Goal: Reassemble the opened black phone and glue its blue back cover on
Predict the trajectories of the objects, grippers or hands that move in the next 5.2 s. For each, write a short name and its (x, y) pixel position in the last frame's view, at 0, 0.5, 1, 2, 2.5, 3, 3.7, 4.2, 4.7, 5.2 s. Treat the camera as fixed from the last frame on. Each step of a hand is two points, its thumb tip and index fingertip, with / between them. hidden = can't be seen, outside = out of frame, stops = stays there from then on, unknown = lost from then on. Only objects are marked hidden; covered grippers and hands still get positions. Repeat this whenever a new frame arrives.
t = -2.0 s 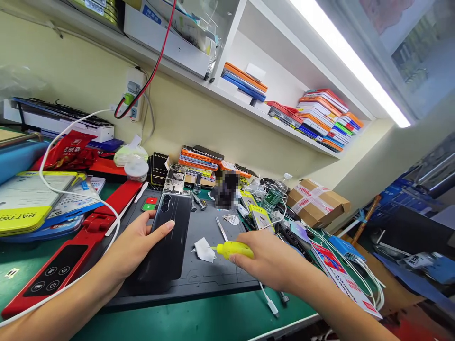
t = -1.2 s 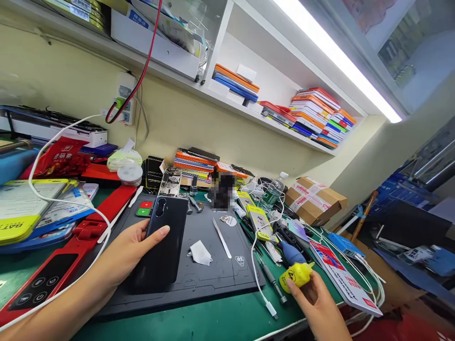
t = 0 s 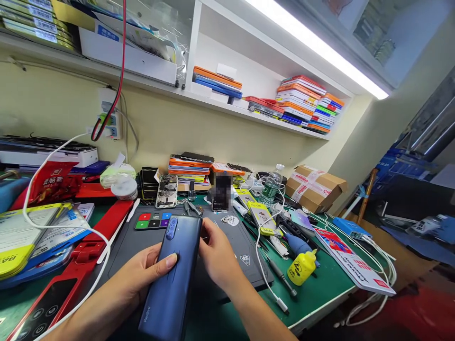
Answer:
blue-backed smartphone: (172, 277) (174, 278) (171, 266) (166, 254) (167, 256) (159, 265) (164, 250) (161, 245) (167, 257) (167, 253)
small white wipe: (200, 235) (197, 242) (193, 250) (183, 217) (163, 222) (162, 218) (162, 212) (177, 227) (157, 211) (182, 214)
left hand: (182, 252)/(190, 245) (184, 257)/(192, 252) (180, 247)/(185, 248) (173, 250)/(180, 246) (173, 250)/(176, 256) (172, 247)/(160, 262) (169, 243)/(165, 258) (165, 242)/(172, 236) (172, 250)/(176, 255) (172, 248)/(177, 250)
right hand: (191, 229)/(189, 234) (199, 229)/(197, 234) (193, 243)/(195, 249) (185, 202)/(188, 205) (162, 210)/(163, 215) (147, 220)/(149, 228) (161, 201)/(163, 207) (181, 214)/(181, 223) (161, 195)/(164, 202) (174, 203)/(175, 210)

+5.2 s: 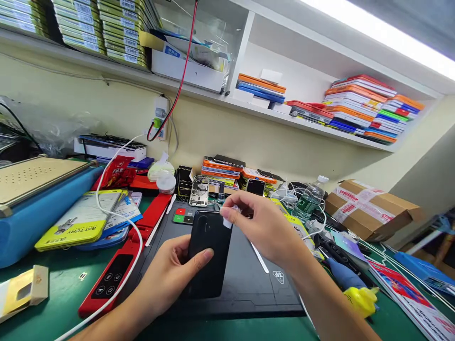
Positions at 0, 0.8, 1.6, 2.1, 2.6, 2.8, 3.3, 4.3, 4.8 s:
blue-backed smartphone: (208, 255) (210, 259) (195, 239) (192, 234) (184, 228) (202, 231) (210, 293) (210, 257) (218, 261)
small white wipe: (228, 220) (228, 220) (211, 230) (207, 232) (218, 256) (243, 238) (236, 246) (242, 236) (236, 225)
left hand: (214, 251)/(214, 254) (216, 254)/(219, 248) (195, 231)/(198, 222) (194, 226)/(194, 219) (191, 225)/(189, 216) (181, 212)/(196, 211) (222, 284)/(228, 273) (215, 255)/(219, 243) (219, 262)/(223, 250)
right hand: (218, 207)/(218, 214) (236, 210)/(231, 219) (216, 216)/(215, 230) (211, 222)/(211, 232) (208, 251)/(213, 251) (233, 235)/(235, 234) (231, 254)/(228, 248) (241, 228)/(235, 220) (243, 214)/(238, 212)

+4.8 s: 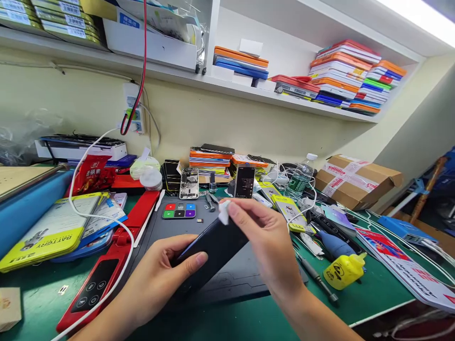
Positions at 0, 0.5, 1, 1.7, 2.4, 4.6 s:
blue-backed smartphone: (210, 251) (197, 242) (191, 240) (178, 231) (176, 230) hidden
small white wipe: (224, 212) (222, 214) (218, 210) (193, 230) (195, 194) (186, 244)
left hand: (210, 252)/(215, 239) (198, 241)/(201, 226) (195, 236)/(194, 223) (183, 221)/(181, 215) (182, 218)/(181, 209) unknown
right hand: (231, 199)/(225, 199) (223, 207)/(219, 210) (220, 202)/(223, 209) (203, 216)/(201, 224) (201, 191)/(204, 198) (184, 232)/(189, 241)

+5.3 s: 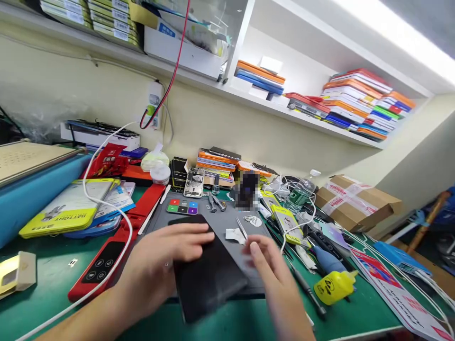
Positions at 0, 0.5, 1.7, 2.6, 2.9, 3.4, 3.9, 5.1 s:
blue-backed smartphone: (205, 267) (217, 276) (216, 255) (214, 255) (214, 256) (213, 260) stops
right hand: (250, 240)/(241, 239) (236, 242)/(199, 261) (226, 228)/(191, 240) (224, 230)/(194, 238) (223, 233)/(191, 242) (230, 236)/(186, 249) (229, 237)/(186, 251) (224, 237)/(189, 250)

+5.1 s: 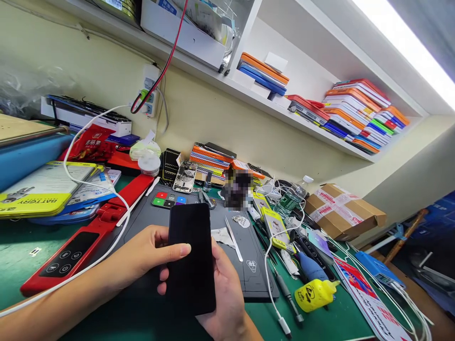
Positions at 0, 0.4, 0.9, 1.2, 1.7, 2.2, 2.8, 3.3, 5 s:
blue-backed smartphone: (191, 260) (191, 260) (191, 259) (191, 259) (190, 260) (190, 259) (189, 254) (189, 227) (173, 242)
left hand: (196, 245)/(189, 260) (195, 244)/(189, 259) (197, 245)/(189, 260) (196, 245)/(190, 259) (196, 245)/(188, 260) (196, 245)/(187, 260) (194, 239)/(189, 253) (183, 215)/(187, 223) (177, 209)/(179, 219)
right hand: (208, 236)/(168, 246) (209, 236)/(168, 249) (209, 237)/(170, 246) (208, 237)/(168, 247) (208, 236)/(169, 245) (208, 236)/(169, 246) (205, 238)/(175, 234) (211, 226)/(218, 217) (227, 232)/(220, 230)

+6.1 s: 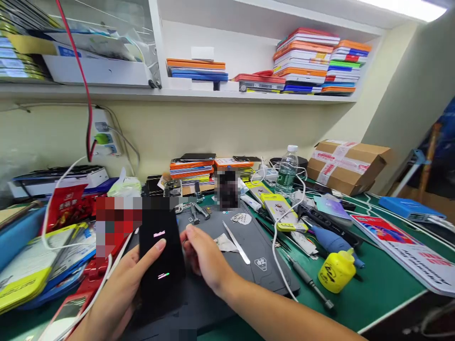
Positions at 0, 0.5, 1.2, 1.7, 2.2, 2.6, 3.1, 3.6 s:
blue-backed smartphone: (161, 253) (165, 248) (170, 246) stops
left hand: (169, 239)/(175, 233) (170, 235)/(174, 226) (170, 233)/(173, 218) (170, 234)/(170, 216) stops
right hand: (189, 224)/(181, 243) (178, 226)/(169, 237) (182, 226)/(173, 235) stops

